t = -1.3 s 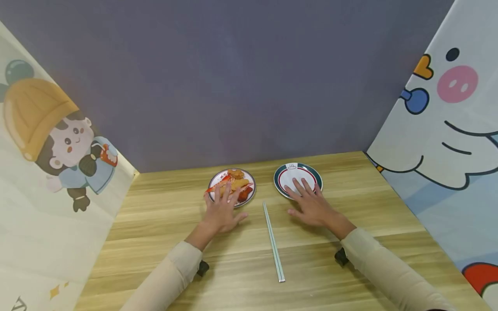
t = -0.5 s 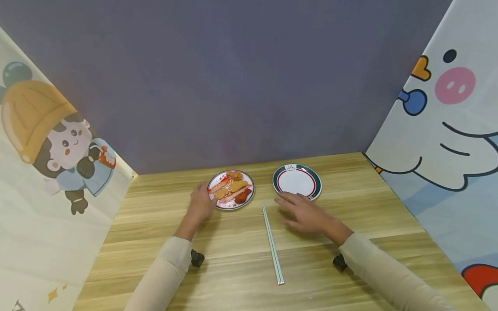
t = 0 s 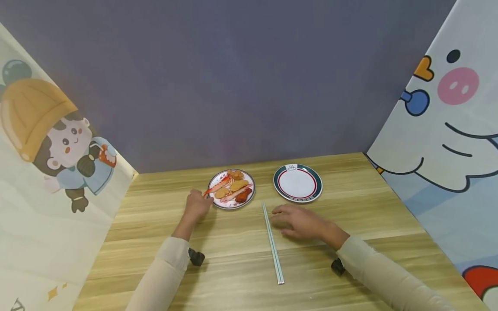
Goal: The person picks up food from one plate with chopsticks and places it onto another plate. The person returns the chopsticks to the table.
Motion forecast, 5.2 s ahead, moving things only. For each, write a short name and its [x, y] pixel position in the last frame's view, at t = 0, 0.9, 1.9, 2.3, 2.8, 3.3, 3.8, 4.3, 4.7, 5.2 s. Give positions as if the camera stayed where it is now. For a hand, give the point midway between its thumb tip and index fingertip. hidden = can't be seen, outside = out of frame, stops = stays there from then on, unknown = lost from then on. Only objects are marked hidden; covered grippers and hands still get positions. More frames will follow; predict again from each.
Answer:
pale green chopsticks: [273, 244] [273, 244] [274, 244] [273, 244] [272, 244] [272, 244] [259, 233] [272, 199] [273, 201] [276, 206]
right hand: [278, 228] [275, 250] [274, 253] [275, 256] [274, 255] [273, 256] [263, 230] [272, 202] [274, 201] [276, 208]

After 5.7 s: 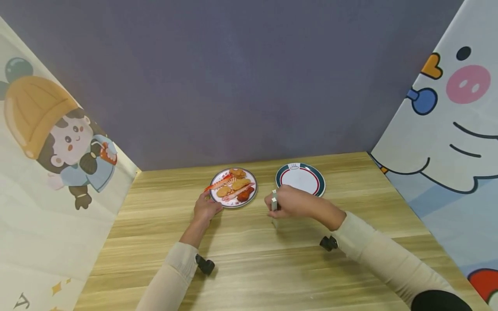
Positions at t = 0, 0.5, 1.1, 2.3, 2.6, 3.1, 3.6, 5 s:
pale green chopsticks: [275, 208] [276, 213] [276, 210] [285, 179] [280, 174] [263, 170] [245, 171] [240, 171]
right hand: [274, 215] [275, 223] [274, 219] [277, 181] [276, 171] [261, 166] [244, 167] [234, 168]

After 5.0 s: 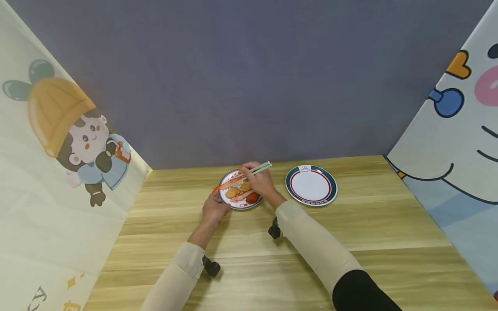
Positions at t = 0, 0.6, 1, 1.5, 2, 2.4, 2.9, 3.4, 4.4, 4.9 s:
pale green chopsticks: [249, 173] [248, 173] [247, 173] [254, 171] [261, 170] [267, 169] [284, 169] [305, 171] [340, 179] [341, 181]
orange shrimp: [229, 182] [228, 182] [227, 181] [230, 177] [233, 175] [235, 176] [247, 176] [264, 176] [297, 184] [297, 189]
right hand: [243, 169] [243, 169] [246, 166] [252, 164] [260, 163] [267, 162] [283, 162] [306, 163] [338, 172] [340, 175]

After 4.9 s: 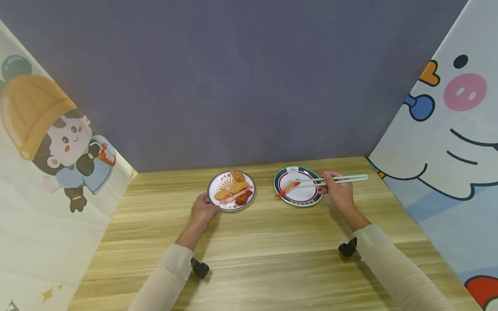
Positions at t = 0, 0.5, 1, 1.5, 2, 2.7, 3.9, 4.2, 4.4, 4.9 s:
pale green chopsticks: [328, 181] [319, 179] [302, 179] [284, 181] [276, 181] [272, 182] [274, 181] [279, 178] [284, 176] [301, 173]
red-brown chicken drumstick: [243, 198] [243, 198] [243, 198] [243, 198] [243, 198] [241, 198] [239, 195] [240, 193] [246, 190] [258, 183]
right hand: [327, 175] [317, 173] [301, 173] [285, 176] [276, 176] [273, 175] [275, 174] [279, 172] [284, 171] [301, 166]

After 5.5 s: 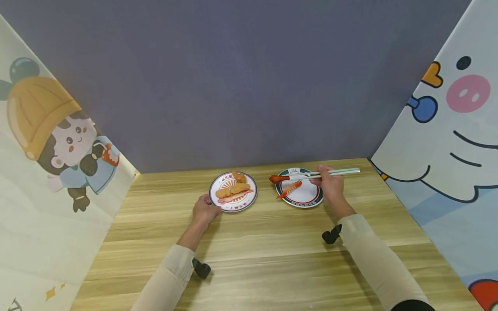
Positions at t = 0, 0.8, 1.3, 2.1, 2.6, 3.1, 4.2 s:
pale green chopsticks: [321, 175] [325, 176] [320, 176] [301, 176] [282, 178] [269, 181] [257, 185]
right hand: [323, 167] [328, 170] [323, 170] [302, 170] [283, 173] [268, 176] [254, 180]

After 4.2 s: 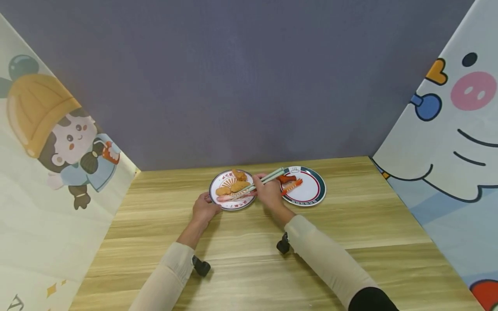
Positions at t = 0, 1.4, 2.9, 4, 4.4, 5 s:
pale green chopsticks: [258, 184] [272, 180] [317, 174] [340, 178] [340, 179] [328, 175]
pink bacon strip: [235, 195] [243, 188] [280, 176] [304, 175] stops
right hand: [254, 178] [272, 174] [319, 167] [346, 171] [345, 172] [331, 167]

